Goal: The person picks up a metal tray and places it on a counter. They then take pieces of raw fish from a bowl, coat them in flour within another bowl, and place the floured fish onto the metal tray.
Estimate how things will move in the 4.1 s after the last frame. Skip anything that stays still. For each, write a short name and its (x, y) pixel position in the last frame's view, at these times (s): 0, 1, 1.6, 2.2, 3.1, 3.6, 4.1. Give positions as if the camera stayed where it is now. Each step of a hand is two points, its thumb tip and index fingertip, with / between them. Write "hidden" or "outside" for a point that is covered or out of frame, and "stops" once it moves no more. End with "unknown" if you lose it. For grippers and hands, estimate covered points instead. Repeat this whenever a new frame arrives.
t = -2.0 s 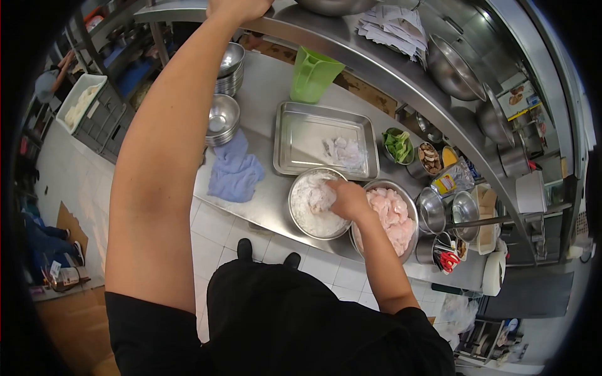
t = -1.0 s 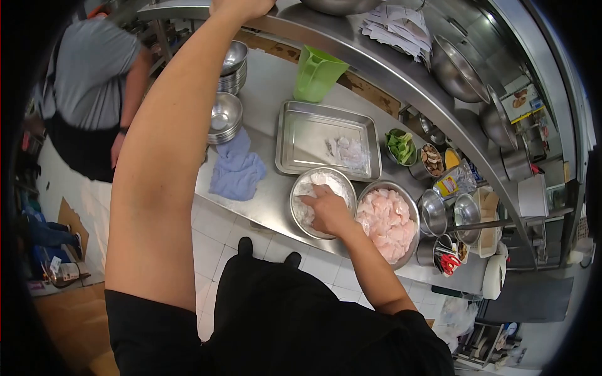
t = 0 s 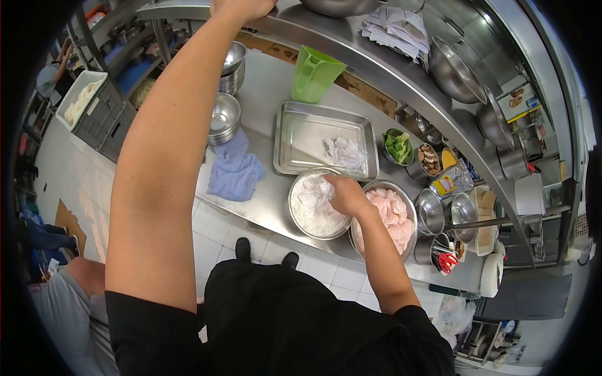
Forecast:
handful of raw fish pieces: (321, 195) (321, 199) (330, 192) (325, 190) (320, 141) stops
handful of raw fish pieces: hidden hidden hidden hidden hidden (388, 199) (408, 204)
right hand: (333, 197)/(322, 176) (329, 215)/(315, 191) (330, 198)/(333, 175) (326, 197)/(325, 175) (383, 174)/(389, 162) (380, 200)/(398, 188) (399, 208)/(401, 197)

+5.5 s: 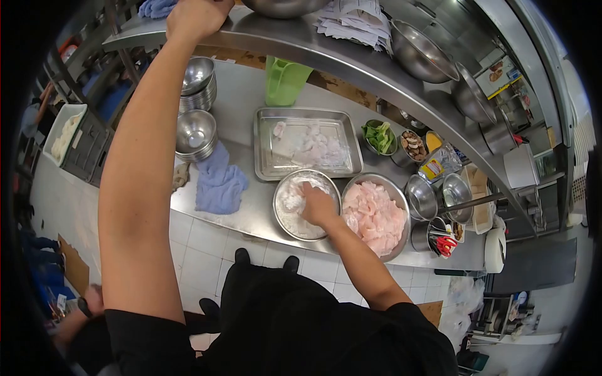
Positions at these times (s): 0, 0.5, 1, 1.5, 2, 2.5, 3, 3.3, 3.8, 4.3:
right hand: (305, 210)/(306, 179) (319, 190)/(313, 193) (317, 184)/(313, 179) (289, 205)/(291, 185) (311, 198)/(304, 181) (313, 215)/(295, 193) (311, 196)/(307, 182) (310, 217)/(298, 204) (295, 219)/(287, 195) (302, 222)/(293, 195)

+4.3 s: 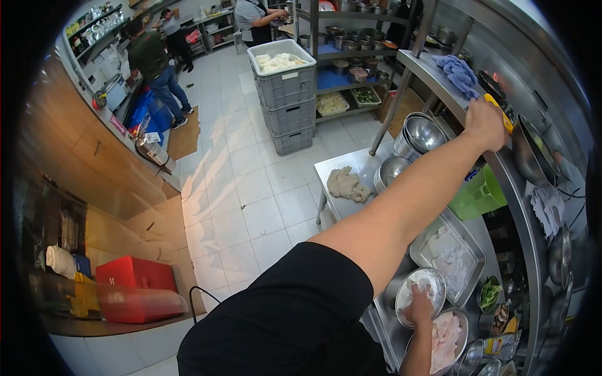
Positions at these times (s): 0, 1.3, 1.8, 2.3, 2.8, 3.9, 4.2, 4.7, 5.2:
handful of raw fish pieces: (420, 290) (421, 289) (455, 258) (445, 250) stops
handful of raw fish pieces: hidden hidden hidden hidden hidden (474, 331) (424, 297) (420, 290) (417, 295)
left hand: (504, 129)/(492, 118) (508, 135)/(497, 125) (508, 133)/(497, 125) (508, 132)/(497, 125) (510, 136)/(500, 129) (504, 125)/(496, 111) (508, 133)/(498, 121) (508, 128)/(491, 116) (503, 129)/(491, 118)
right hand: (407, 306)/(420, 284) (427, 294)/(435, 281) (469, 253)/(474, 253) (416, 286)/(428, 278) (468, 315)/(479, 313) (467, 327)/(476, 321) (423, 308)/(427, 296) (410, 301)/(410, 288) (418, 299)/(428, 284)

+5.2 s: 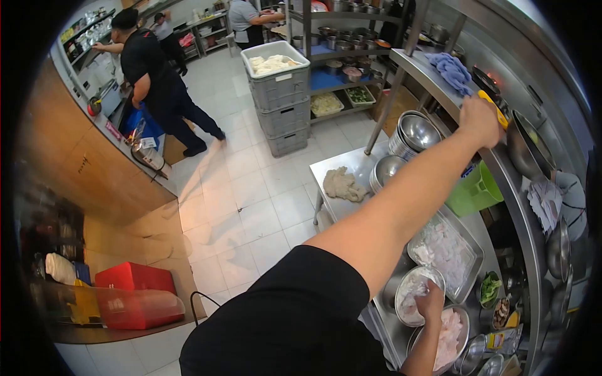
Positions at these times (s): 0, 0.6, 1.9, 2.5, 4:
right hand: (418, 297)/(427, 282) (436, 288)/(439, 284) (413, 296)/(409, 282) (416, 296)/(423, 276) (414, 299)/(412, 284)

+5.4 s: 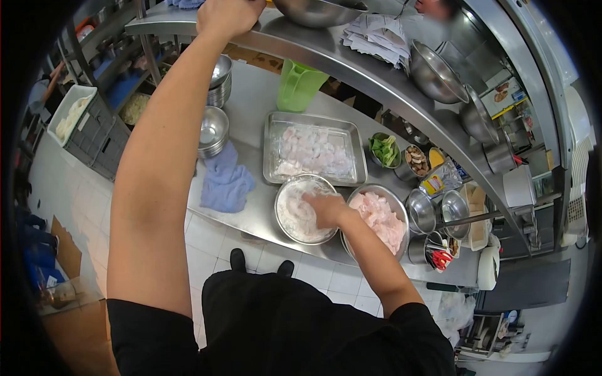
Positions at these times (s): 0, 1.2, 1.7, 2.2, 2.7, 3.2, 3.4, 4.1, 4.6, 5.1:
handful of raw fish pieces: (307, 203) (329, 153) stops
handful of raw fish pieces: hidden hidden (357, 221) (361, 210) (399, 211) (309, 204) (299, 205) (301, 204) (302, 208) (303, 209)
right hand: (320, 219)/(304, 200) (367, 156)/(367, 152) (353, 227)/(358, 212) (350, 221)/(359, 201) (386, 211)/(389, 205) (325, 212)/(316, 198) (307, 221)/(294, 204) (301, 216)/(297, 193) (304, 221)/(296, 196) (306, 218)/(298, 199)

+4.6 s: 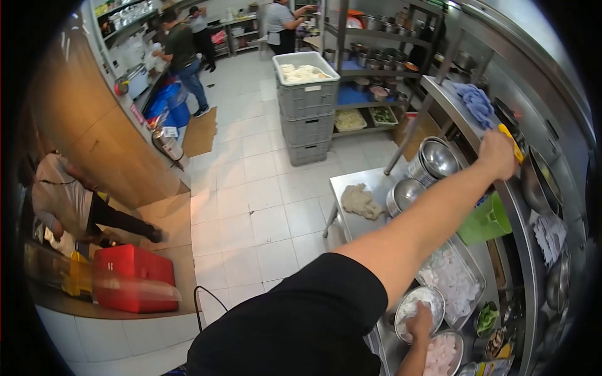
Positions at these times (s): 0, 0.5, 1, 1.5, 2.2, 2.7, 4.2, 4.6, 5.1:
handful of raw fish pieces: (416, 310) (416, 311) (416, 312) (419, 309) (422, 310) (428, 308) (468, 287) (463, 278) (463, 278)
right hand: (408, 319)/(421, 299) (412, 319)/(419, 302) (412, 319)/(418, 304) (419, 321)/(425, 303) (426, 320)/(429, 302) (429, 316)/(438, 299) (465, 290)/(474, 284) (429, 311)/(434, 302) (472, 324)/(481, 320)

